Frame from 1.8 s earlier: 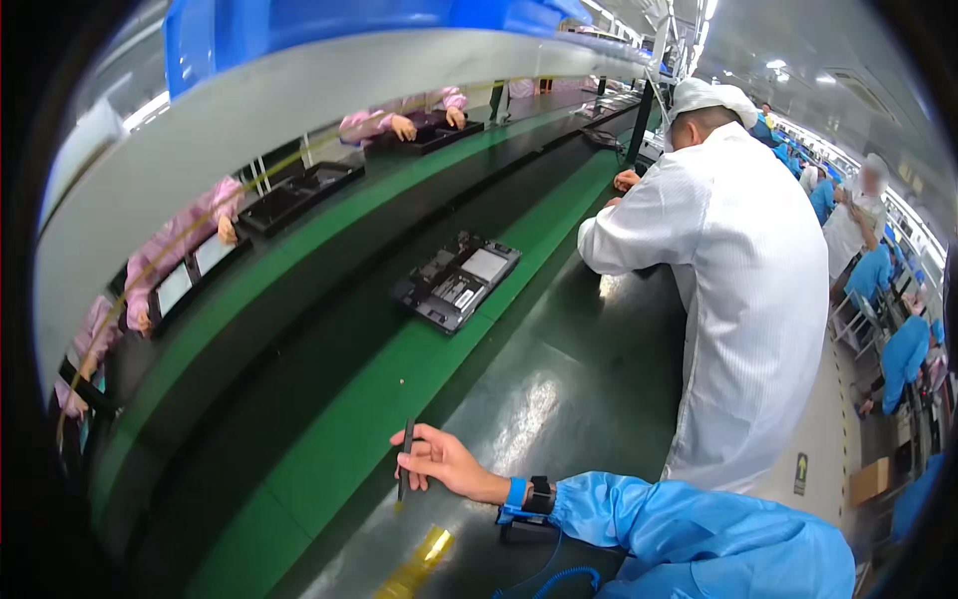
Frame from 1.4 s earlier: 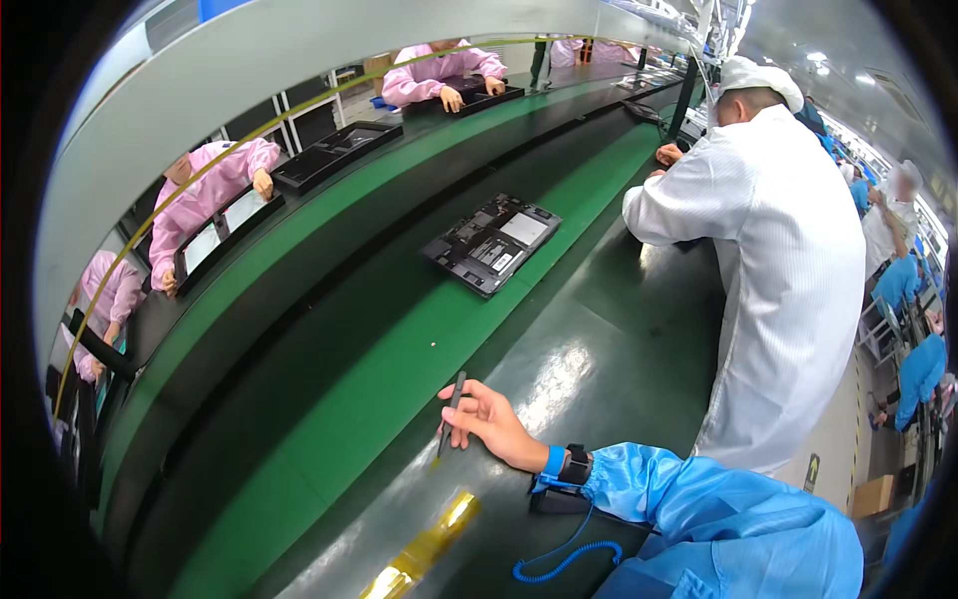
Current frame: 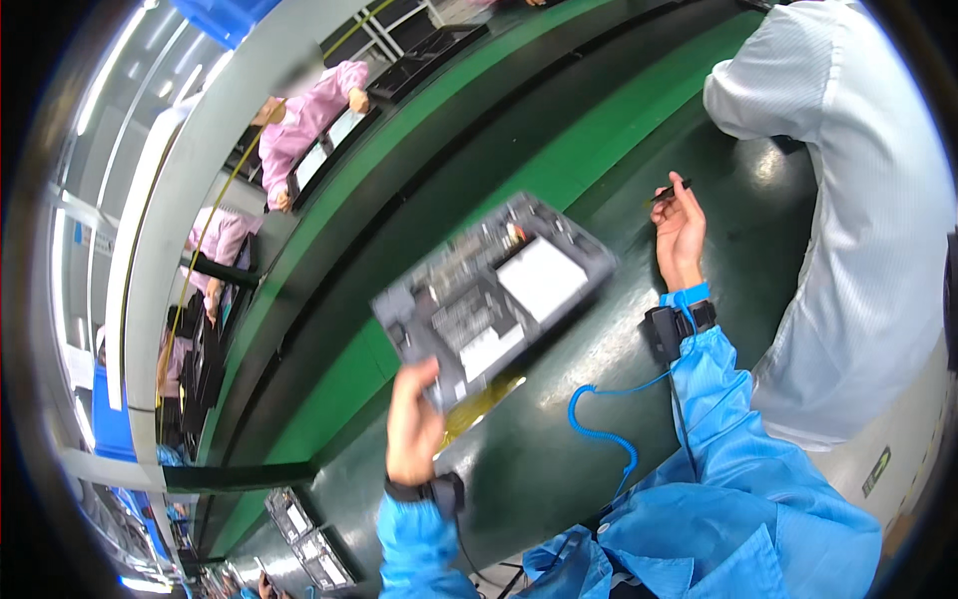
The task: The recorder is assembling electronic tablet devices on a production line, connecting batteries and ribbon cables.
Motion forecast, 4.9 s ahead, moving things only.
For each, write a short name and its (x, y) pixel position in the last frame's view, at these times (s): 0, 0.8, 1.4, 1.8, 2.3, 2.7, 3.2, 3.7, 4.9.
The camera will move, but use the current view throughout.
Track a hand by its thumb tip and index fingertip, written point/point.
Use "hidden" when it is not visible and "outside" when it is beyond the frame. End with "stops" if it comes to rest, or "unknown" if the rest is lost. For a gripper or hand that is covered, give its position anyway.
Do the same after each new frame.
open tablet with exposed battery and circuit board: (494, 297) (539, 467) (534, 459) (514, 452) (483, 471) (483, 471) (484, 462) (458, 465) (442, 422)
black tweezers: (672, 190) (649, 183) (655, 171) (691, 132) (714, 167) (651, 234) (676, 289) (501, 342) (472, 376)
small piece of yellow tape: (647, 205) (631, 203) (639, 194) (665, 164) (671, 207) (608, 274) (661, 338) (522, 391) (511, 416)
left hand: (433, 366)/(437, 348) (459, 483)/(446, 459) (567, 526)/(563, 476) (523, 515)/(526, 472) (529, 510)/(504, 461) (605, 389)/(593, 392) (521, 495)/(509, 468) (516, 462)/(489, 423) (537, 463)/(524, 432)
right hand: (679, 183)/(668, 172) (654, 174)/(642, 165) (668, 152)/(647, 137) (709, 111)/(675, 91) (715, 156)/(700, 134) (653, 227)/(644, 209) (675, 276)/(658, 251) (497, 348)/(485, 325) (472, 390)/(461, 363)

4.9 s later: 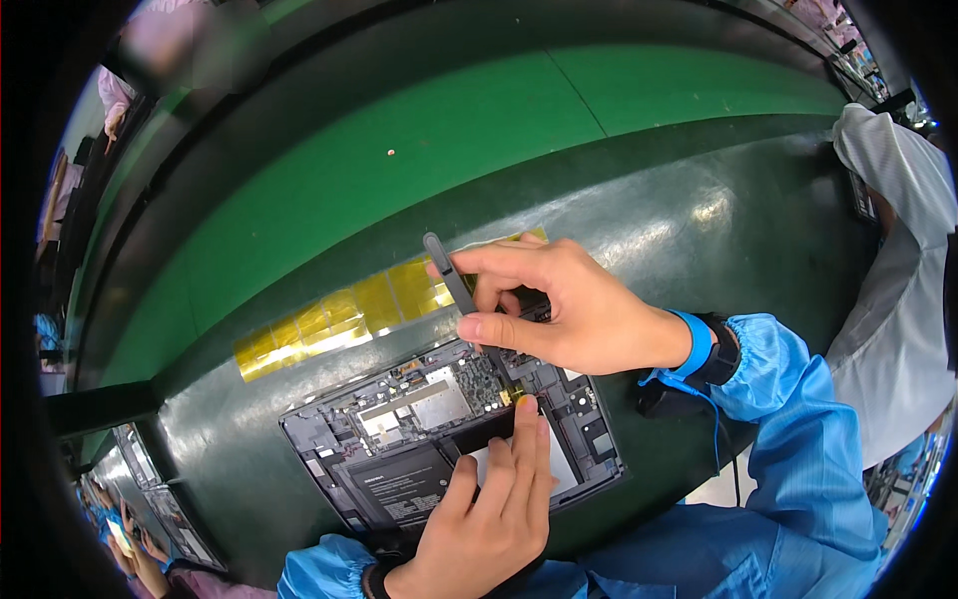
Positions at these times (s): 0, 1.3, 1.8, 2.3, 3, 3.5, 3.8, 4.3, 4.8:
open tablet with exposed battery and circuit board: (449, 434) (447, 438) (450, 441) (452, 444) (454, 443) (435, 444) (432, 437) (428, 424) (427, 454)
black tweezers: (465, 304) (466, 301) (461, 316) (462, 319) (462, 318) (568, 309) (606, 353) (595, 352) (565, 304)
right hand: (462, 335)/(444, 272) (461, 338)/(444, 280) (463, 353)/(443, 290) (462, 355)/(443, 287) (468, 353)/(438, 289) (565, 352)/(555, 310) (579, 387)/(599, 357) (570, 386)/(588, 358) (554, 346)/(554, 302)

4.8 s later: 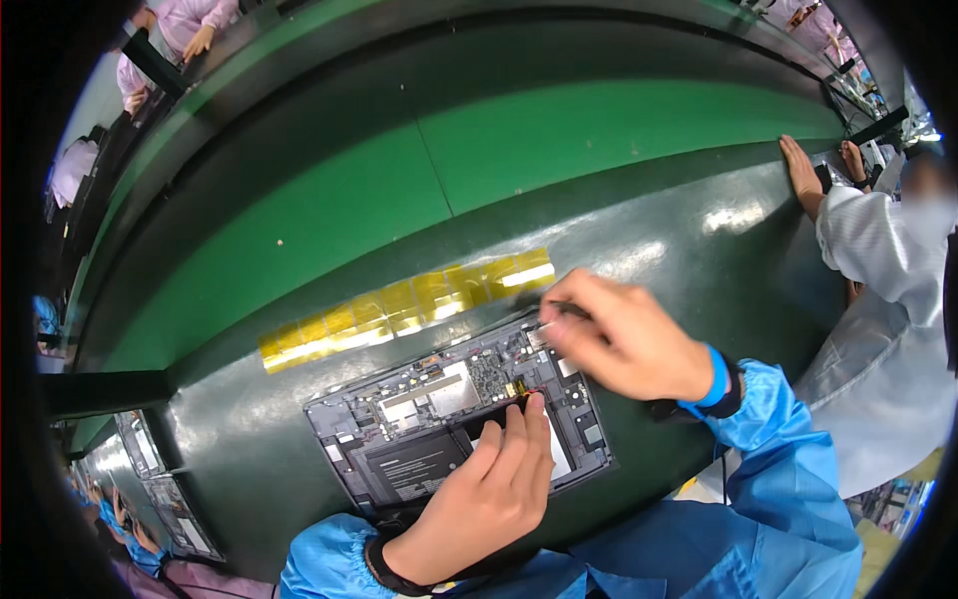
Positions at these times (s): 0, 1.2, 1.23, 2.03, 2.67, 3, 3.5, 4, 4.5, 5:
black tweezers: (566, 310) (631, 348) (612, 350) (527, 420) (516, 421) (516, 421) (516, 420) (523, 416) stops
left hand: (533, 463)/(530, 424) (477, 481)/(458, 431) (479, 481)/(459, 430) (479, 511)/(462, 460) (476, 512)/(468, 461) (475, 511)/(467, 461) (477, 512)/(466, 463) (485, 511)/(458, 467) (476, 510)/(464, 460) (474, 513)/(470, 463)
right hand: (555, 345)/(556, 308) (601, 336)/(583, 348) (575, 344)/(562, 357) (546, 425)/(522, 410) (538, 427)/(515, 408) (539, 427)/(516, 408) (536, 427)/(514, 408) (538, 423)/(520, 401) (530, 430)/(518, 410) (531, 432)/(518, 411)

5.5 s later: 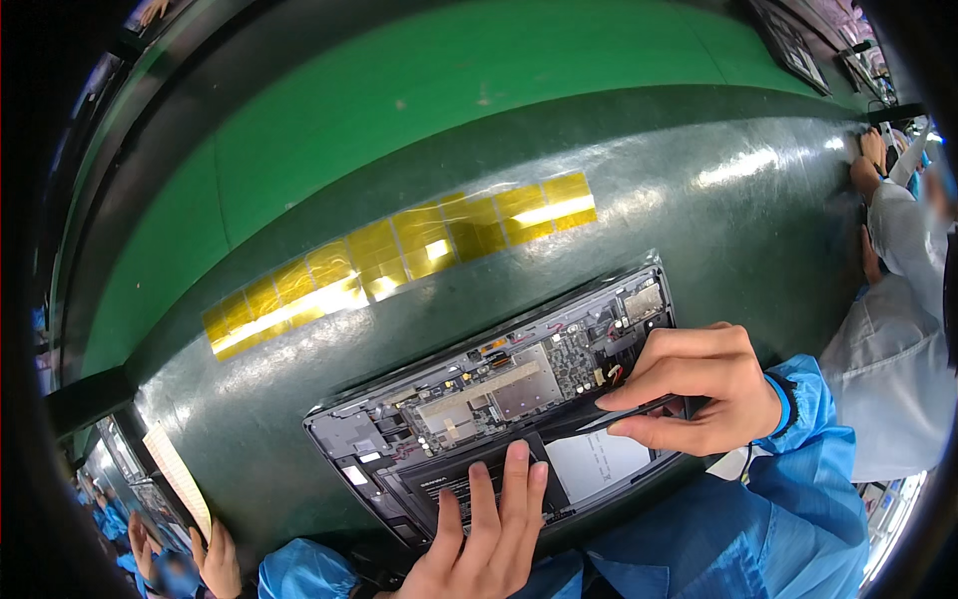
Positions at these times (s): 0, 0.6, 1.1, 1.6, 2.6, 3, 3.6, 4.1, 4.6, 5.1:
black tweezers: (620, 413) (604, 414) (602, 412) (602, 411) (613, 400) (608, 400) stops
right hand: (619, 426)/(609, 402) (612, 424)/(601, 403) (611, 421)/(597, 403) (610, 420)/(595, 400) (617, 419)/(621, 393) (610, 415)/(617, 398) (609, 406)/(604, 399) stops

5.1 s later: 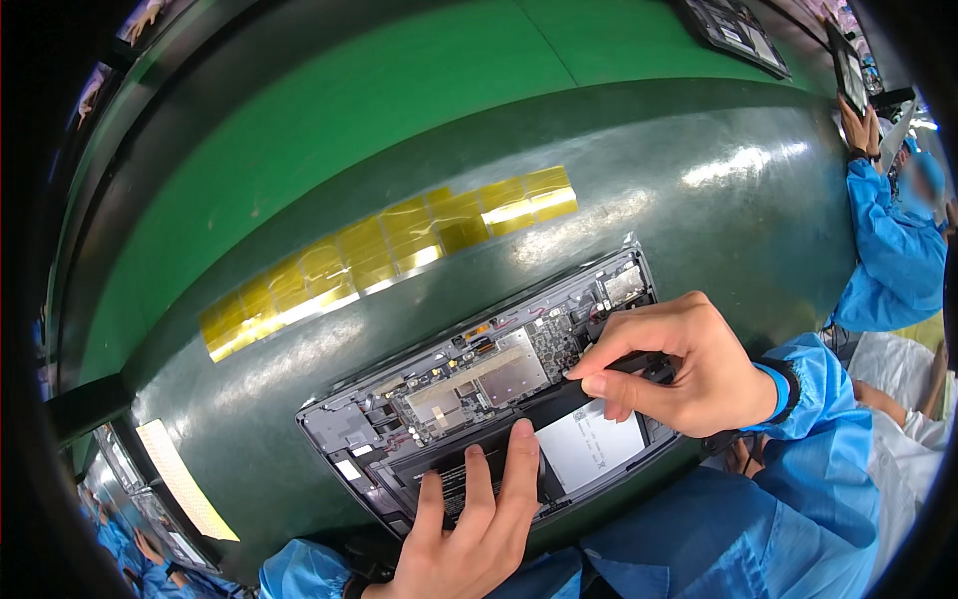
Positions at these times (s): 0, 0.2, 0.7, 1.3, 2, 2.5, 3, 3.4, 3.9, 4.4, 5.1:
open tablet with exposed battery and circuit board: (493, 404) (500, 401) (494, 401) (494, 404) (492, 408) (481, 422) hidden hidden hidden (478, 417) (474, 416)
black tweezers: (596, 379) (602, 377) (599, 375) (601, 374) (620, 359) (532, 313) (543, 314) (542, 323) (548, 327) (581, 437) (582, 425)
right hand: (596, 384)/(587, 380) (600, 384)/(592, 379) (602, 384)/(592, 378) (600, 382)/(594, 380) (625, 368)/(604, 336) (536, 387)/(536, 336) (534, 380)/(549, 344) (538, 386)/(547, 350) (537, 384)/(553, 353) (589, 398)/(542, 388) (597, 393)/(537, 378)

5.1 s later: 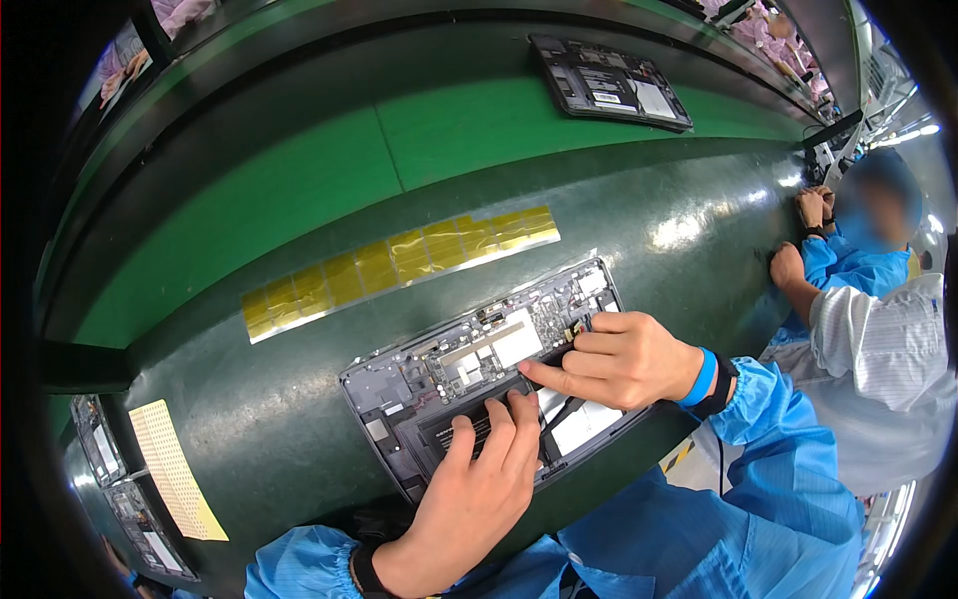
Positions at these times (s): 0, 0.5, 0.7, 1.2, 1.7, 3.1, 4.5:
open tablet with exposed battery and circuit board: (489, 382) (553, 394) (592, 398) (592, 398) (592, 398) (592, 398) (591, 387)
black tweezers: (569, 401) (578, 445) (607, 430) (605, 280) (555, 198) (556, 203) (647, 373)
small piece of yellow tape: hidden hidden hidden hidden (501, 225) (494, 232) (573, 395)
left hand: (519, 466)/(519, 405) (560, 493)/(560, 427) (574, 477)/(584, 430) (557, 331)/(549, 296) (457, 302)/(482, 253) (473, 289)/(506, 243) (544, 474)/(581, 411)
right hand: (578, 378)/(532, 362) (581, 471)/(573, 421) (609, 450)/(619, 411) (591, 295)/(568, 266) (535, 198)/(534, 201) (540, 204)/(539, 200) (639, 373)/(630, 365)

